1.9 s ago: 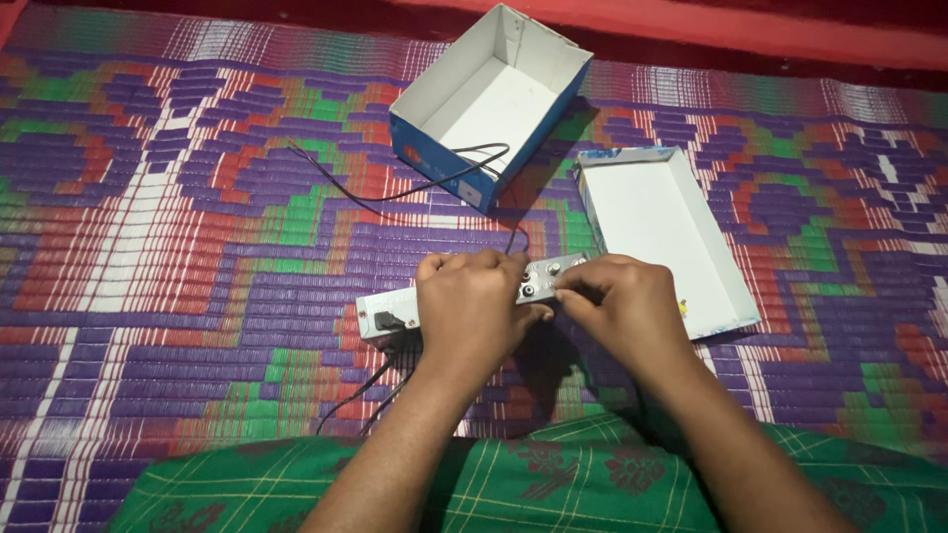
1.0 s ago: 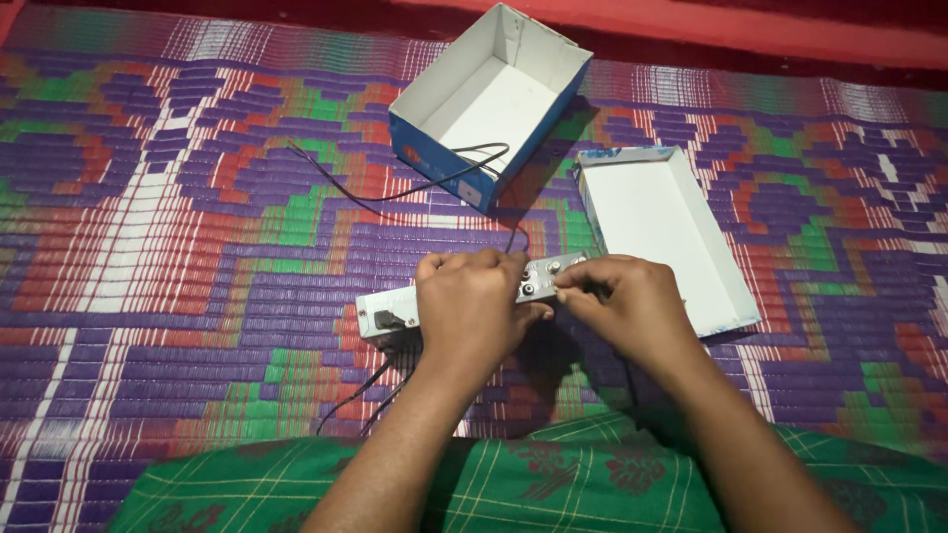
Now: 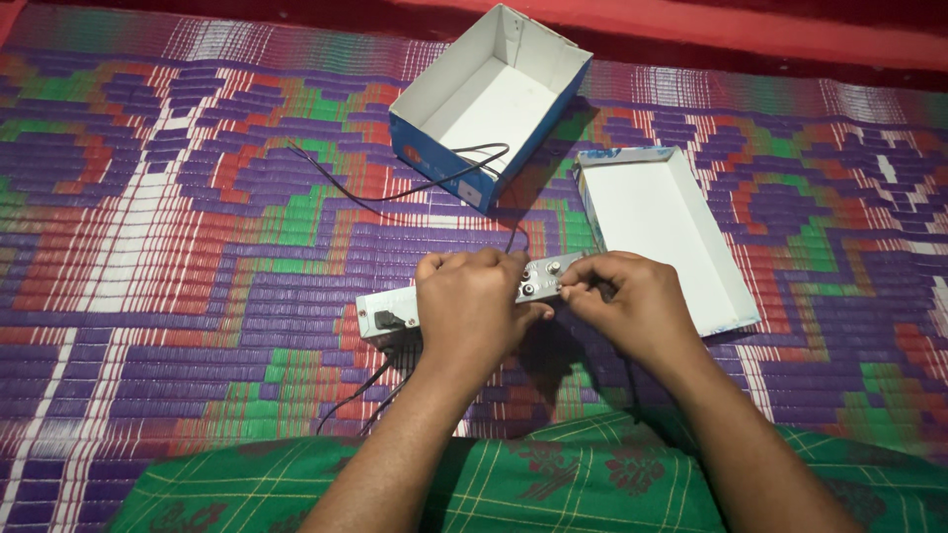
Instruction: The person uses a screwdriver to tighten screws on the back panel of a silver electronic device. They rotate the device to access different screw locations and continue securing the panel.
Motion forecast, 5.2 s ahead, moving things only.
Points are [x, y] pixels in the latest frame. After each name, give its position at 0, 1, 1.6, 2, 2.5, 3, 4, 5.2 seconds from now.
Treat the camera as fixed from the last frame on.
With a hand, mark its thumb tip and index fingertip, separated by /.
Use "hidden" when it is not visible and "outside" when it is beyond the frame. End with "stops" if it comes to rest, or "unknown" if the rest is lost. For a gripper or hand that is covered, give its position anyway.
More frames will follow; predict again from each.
black-handled screwdriver: [631, 385] hidden hidden hidden [630, 388] [623, 386] [616, 379] [614, 369]

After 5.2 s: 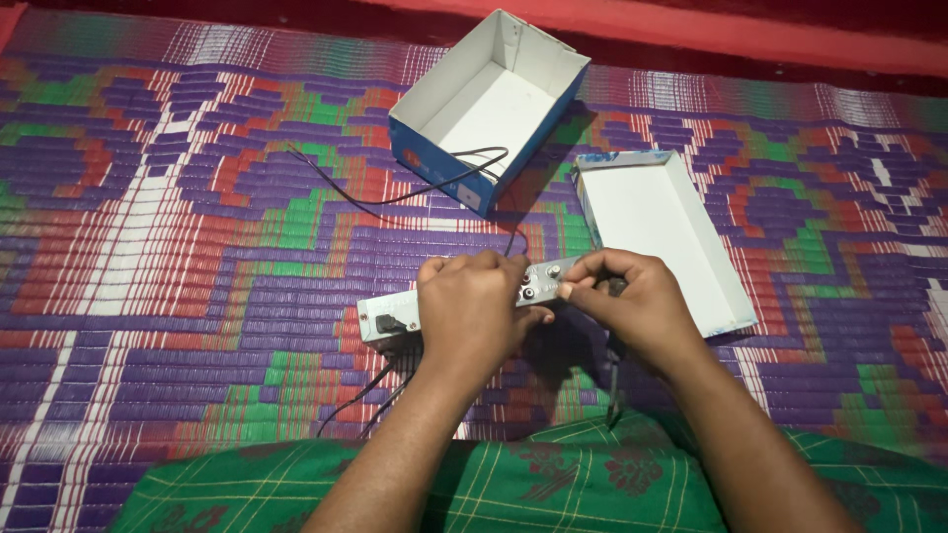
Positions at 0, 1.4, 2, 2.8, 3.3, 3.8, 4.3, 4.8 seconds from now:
black-handled screwdriver: [613, 370] [616, 365] [616, 371] [618, 377] [617, 379] [620, 379] [622, 380] [630, 380]

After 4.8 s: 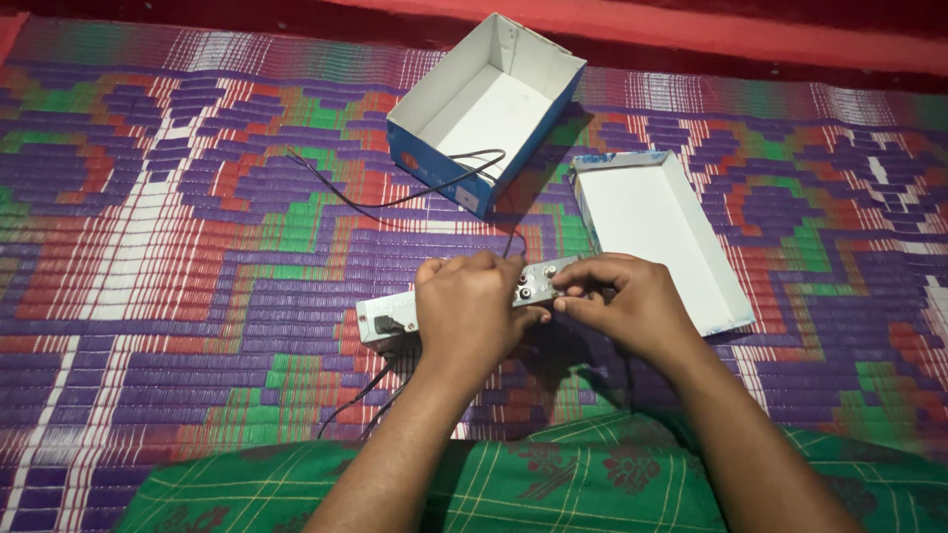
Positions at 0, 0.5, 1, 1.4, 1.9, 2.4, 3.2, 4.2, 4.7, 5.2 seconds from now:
black-handled screwdriver: [628, 378] [624, 379] [623, 377] [618, 365] [611, 316] [692, 271] [647, 252] [653, 244] [618, 268] [605, 263]
right hand: [564, 305]/[560, 282] [559, 299]/[558, 284] [560, 299]/[559, 282] [563, 298]/[560, 280] [608, 330]/[605, 303] [721, 253]/[727, 225] [672, 261]/[681, 208] [683, 244]/[694, 198] [583, 301]/[576, 276] [559, 298]/[559, 278]

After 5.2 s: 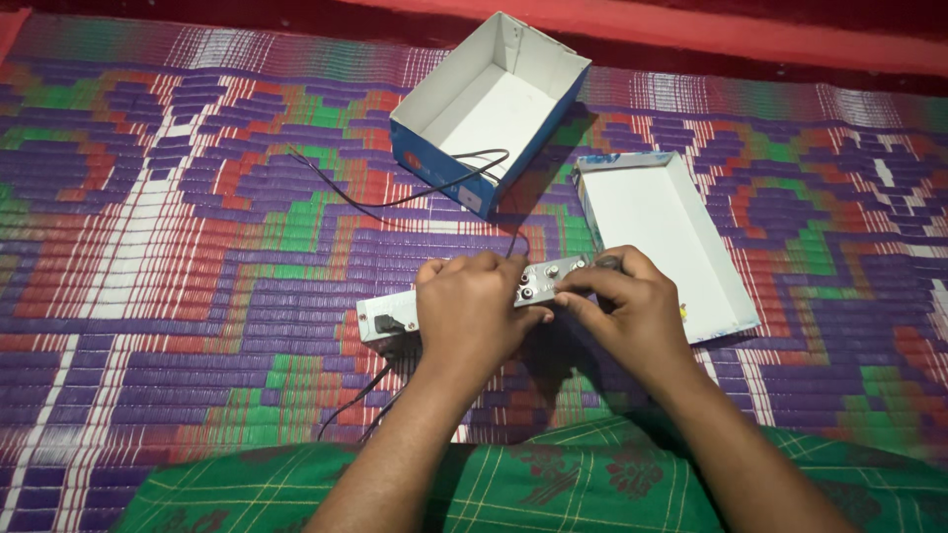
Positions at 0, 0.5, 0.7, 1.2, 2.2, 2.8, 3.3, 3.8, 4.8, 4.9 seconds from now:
black-handled screwdriver: [609, 265] [610, 265] [608, 265] [607, 269] [611, 302] [607, 299] [618, 302] hidden hidden hidden
right hand: [562, 300]/[563, 280] [568, 300]/[570, 282] [567, 302]/[570, 283] [568, 302]/[569, 284] [575, 300]/[573, 274] [579, 290]/[574, 273] [586, 294]/[590, 295] [570, 297]/[571, 280] [557, 302]/[561, 286] [558, 301]/[561, 287]

